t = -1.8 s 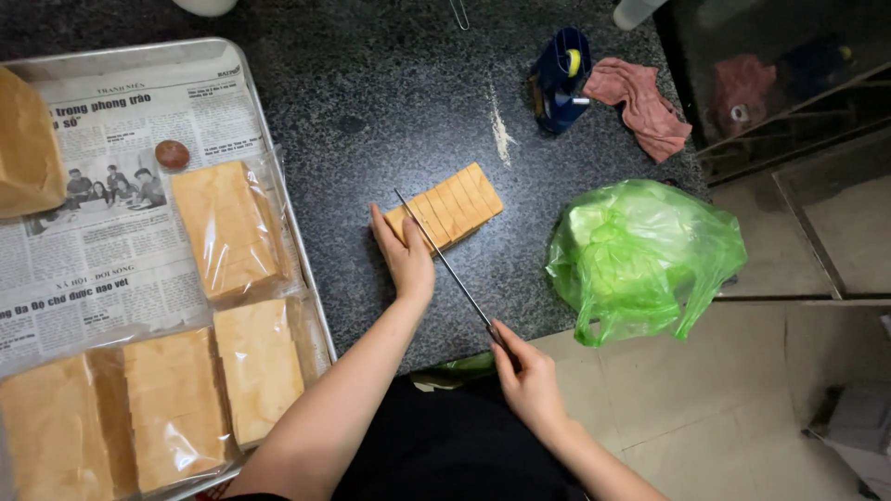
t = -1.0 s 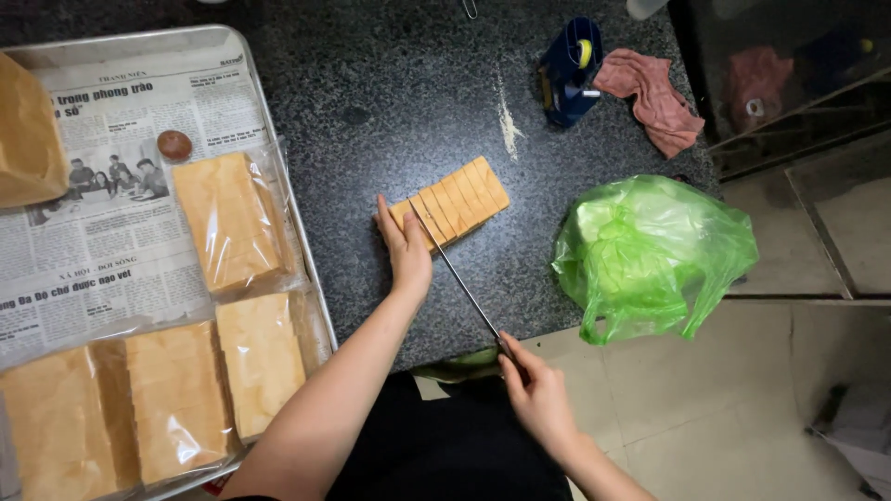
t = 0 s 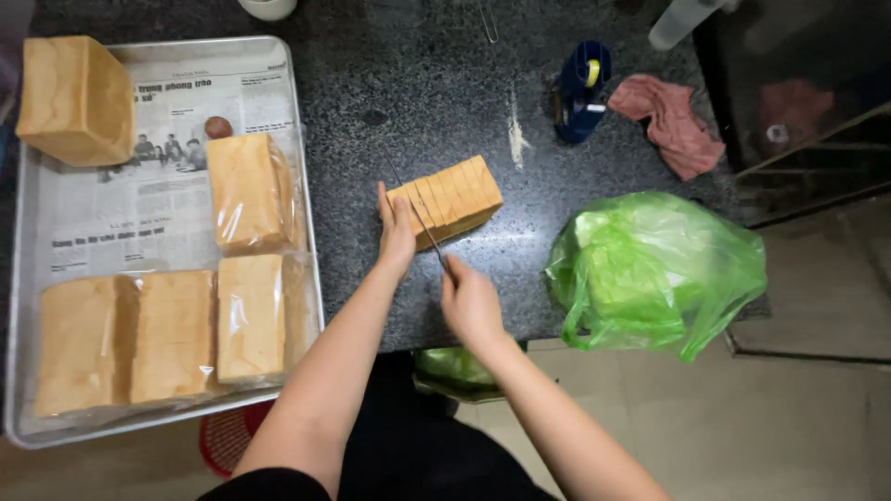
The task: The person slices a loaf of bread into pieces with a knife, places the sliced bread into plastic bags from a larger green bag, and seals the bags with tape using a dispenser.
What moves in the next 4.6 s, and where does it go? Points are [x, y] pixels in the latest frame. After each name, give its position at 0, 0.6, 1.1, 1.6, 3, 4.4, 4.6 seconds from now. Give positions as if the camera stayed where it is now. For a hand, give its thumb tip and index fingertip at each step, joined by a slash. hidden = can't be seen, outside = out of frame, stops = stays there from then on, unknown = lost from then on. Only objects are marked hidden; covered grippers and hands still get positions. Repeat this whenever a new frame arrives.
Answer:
long bread knife: [430, 237] [426, 231] [436, 259] [438, 270] [422, 235] [421, 236] [424, 249]
right hand: [446, 272]/[446, 256] [444, 281]/[445, 264] [455, 322]/[460, 303] [453, 332]/[457, 311] [424, 259]/[426, 239] [425, 269]/[428, 251] [432, 291]/[435, 272]

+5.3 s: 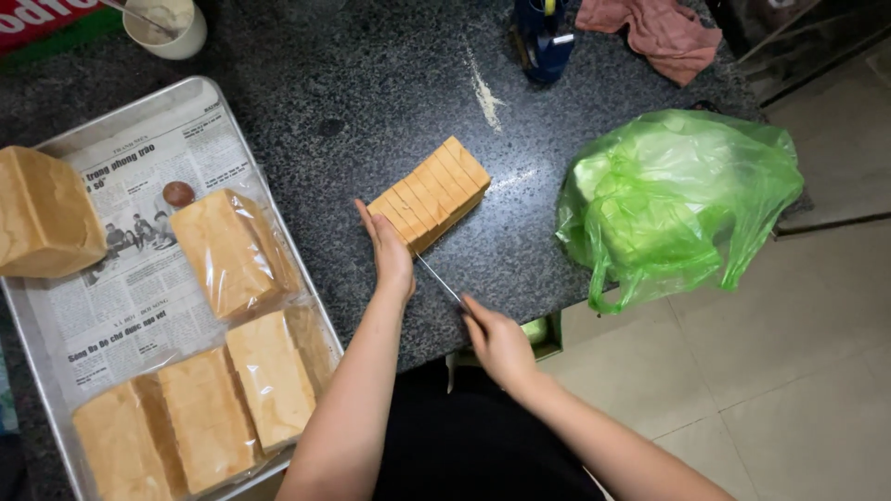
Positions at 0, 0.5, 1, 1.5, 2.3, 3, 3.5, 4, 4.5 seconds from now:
golden bread loaf: [430, 195] [429, 195] [430, 202] [438, 194] [438, 194] [362, 50] [381, 108] [340, 147] [307, 220]
long bread knife: [434, 276] [424, 266] [481, 319] [548, 199] [496, 155] [510, 174] [510, 174] [510, 174] [512, 165]
left hand: [373, 214]/[357, 201] [373, 216]/[357, 203] [375, 218]/[356, 207] [445, 266]/[374, 203] [423, 205]/[358, 174] [291, 103]/[299, 93] [306, 122]/[307, 122] [328, 160]/[341, 147] [307, 246]/[324, 224]
right hand: [466, 319]/[464, 297] [455, 304]/[452, 284] [547, 388]/[543, 362] [582, 276]/[585, 247] [483, 154]/[488, 149] [435, 25]/[431, 40] [451, 59]/[440, 73] [414, 65]/[393, 73] [522, 191]/[528, 173]

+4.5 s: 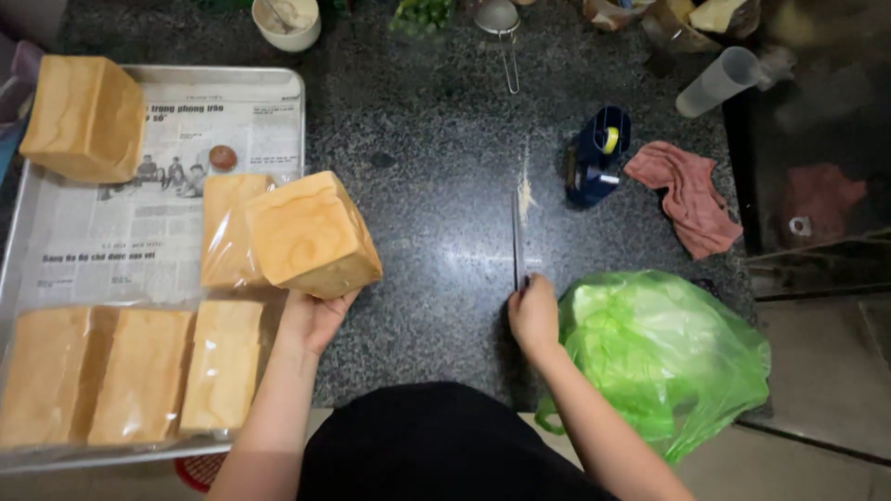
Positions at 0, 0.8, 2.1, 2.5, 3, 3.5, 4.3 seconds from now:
golden bread loaf: [315, 237] [288, 262] [265, 245] [276, 247] [335, 249] [373, 244] [421, 245]
long bread knife: [518, 264] hidden [370, 284] [429, 191] [475, 255] [500, 217] [511, 241]
left hand: [304, 262]/[328, 247] [287, 286]/[311, 265] [269, 261]/[295, 240] [279, 262]/[305, 244] [328, 264]/[357, 253] [358, 255]/[381, 249] [407, 260]/[416, 252]
right hand: [517, 291]/[529, 277] [473, 328]/[462, 315] [396, 304]/[387, 293] [436, 213]/[432, 202] [496, 275]/[491, 263] [499, 244]/[513, 225] [460, 230]/[437, 236]

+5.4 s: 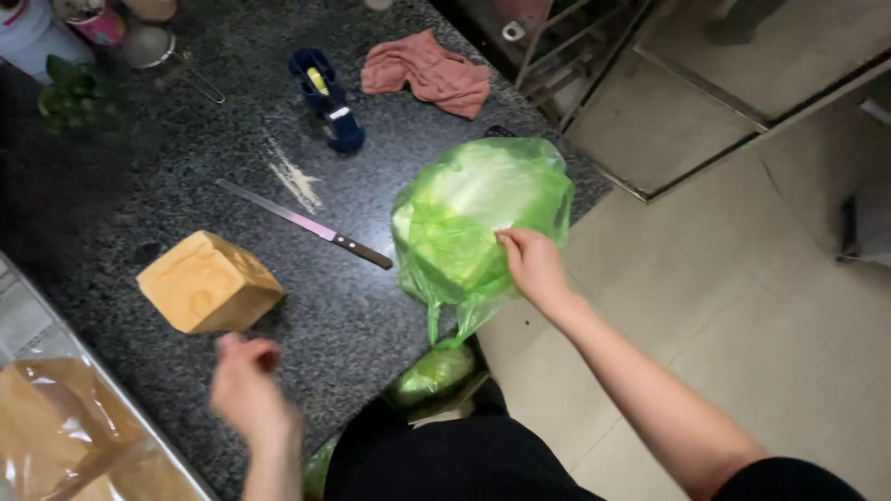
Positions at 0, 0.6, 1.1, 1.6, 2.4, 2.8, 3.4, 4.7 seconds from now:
clear plastic bag: hidden hidden hidden hidden [486, 196] [497, 230] [367, 277] [235, 280]
left hand: [223, 344]/[256, 349] [366, 376]/[360, 364] [379, 376]/[374, 361] [372, 381]/[370, 367] [368, 368]/[369, 352] [437, 315]/[450, 295] [316, 285]/[328, 276] [167, 268]/[202, 249]
right hand: [503, 235]/[503, 236] [483, 217]/[477, 208] [482, 212]/[478, 208] [490, 216]/[477, 210] [496, 162]/[487, 162] [486, 187]/[485, 195] [401, 214]/[401, 226] [389, 135]/[393, 147]

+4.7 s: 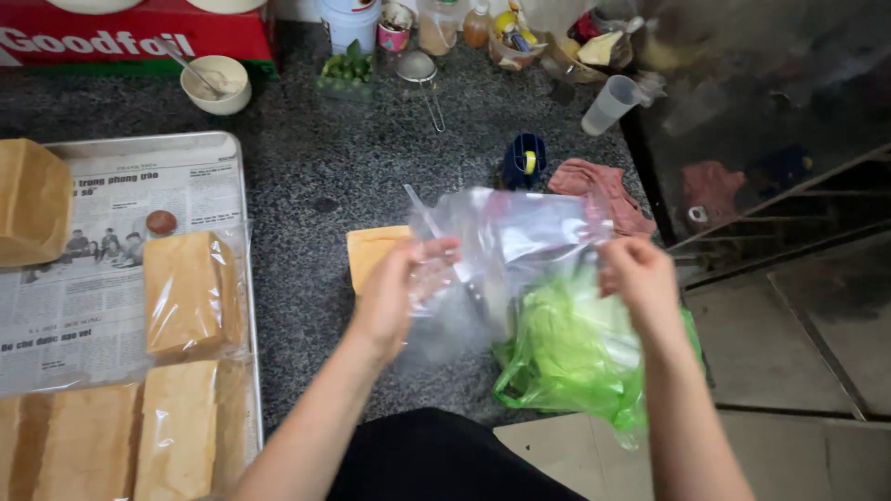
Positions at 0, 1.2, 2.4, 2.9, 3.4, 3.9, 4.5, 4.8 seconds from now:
clear plastic bag: [452, 285] [337, 268] [471, 255] [350, 279] [410, 322] [384, 304] [390, 284] [386, 286]
left hand: [417, 247]/[443, 247] [289, 301]/[320, 271] [378, 253]/[365, 260] [305, 242]/[323, 246] [372, 288]/[400, 305] [349, 255]/[353, 259] [344, 238]/[351, 239] [334, 258]/[332, 254]
right hand: [608, 245]/[602, 255] [421, 203]/[406, 202] [574, 102]/[559, 166] [442, 224]/[425, 233] [460, 201]/[455, 215] [429, 232]/[424, 237] [424, 219]/[412, 228] [422, 222]/[408, 229]

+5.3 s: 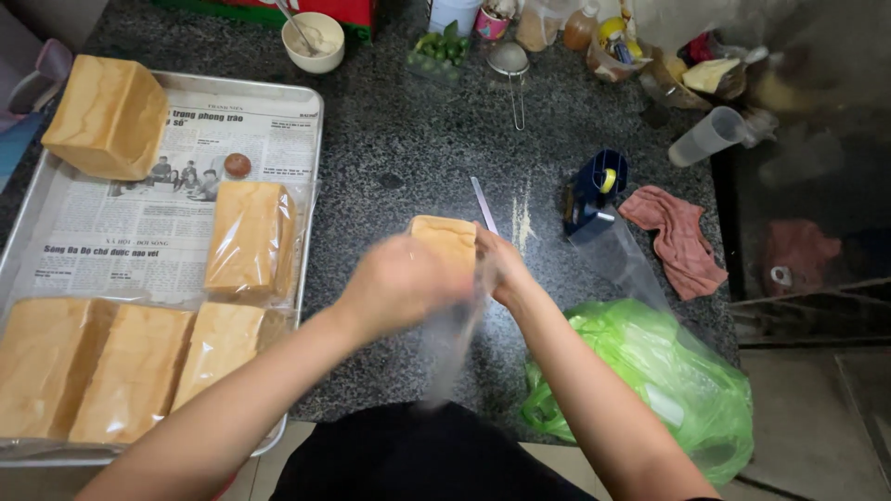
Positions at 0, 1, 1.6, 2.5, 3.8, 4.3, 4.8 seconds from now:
golden bread loaf: [445, 245] [437, 254] [432, 254] [439, 260] [414, 237] [436, 273] [418, 269]
clear plastic bag: [457, 306] [401, 237] [402, 238] [437, 283] [420, 215] [442, 255] [425, 265]
left hand: [447, 287]/[461, 280] [397, 250]/[402, 255] [400, 217]/[415, 218] [401, 270]/[383, 260] [388, 288]/[386, 282] [388, 229]/[379, 255] [416, 205]/[393, 225]
right hand: [476, 223]/[455, 228] [466, 231]/[460, 230] [473, 233]/[464, 229] [451, 270]/[458, 260] [439, 290]/[443, 286] [509, 217]/[519, 238] [462, 325]/[488, 342]

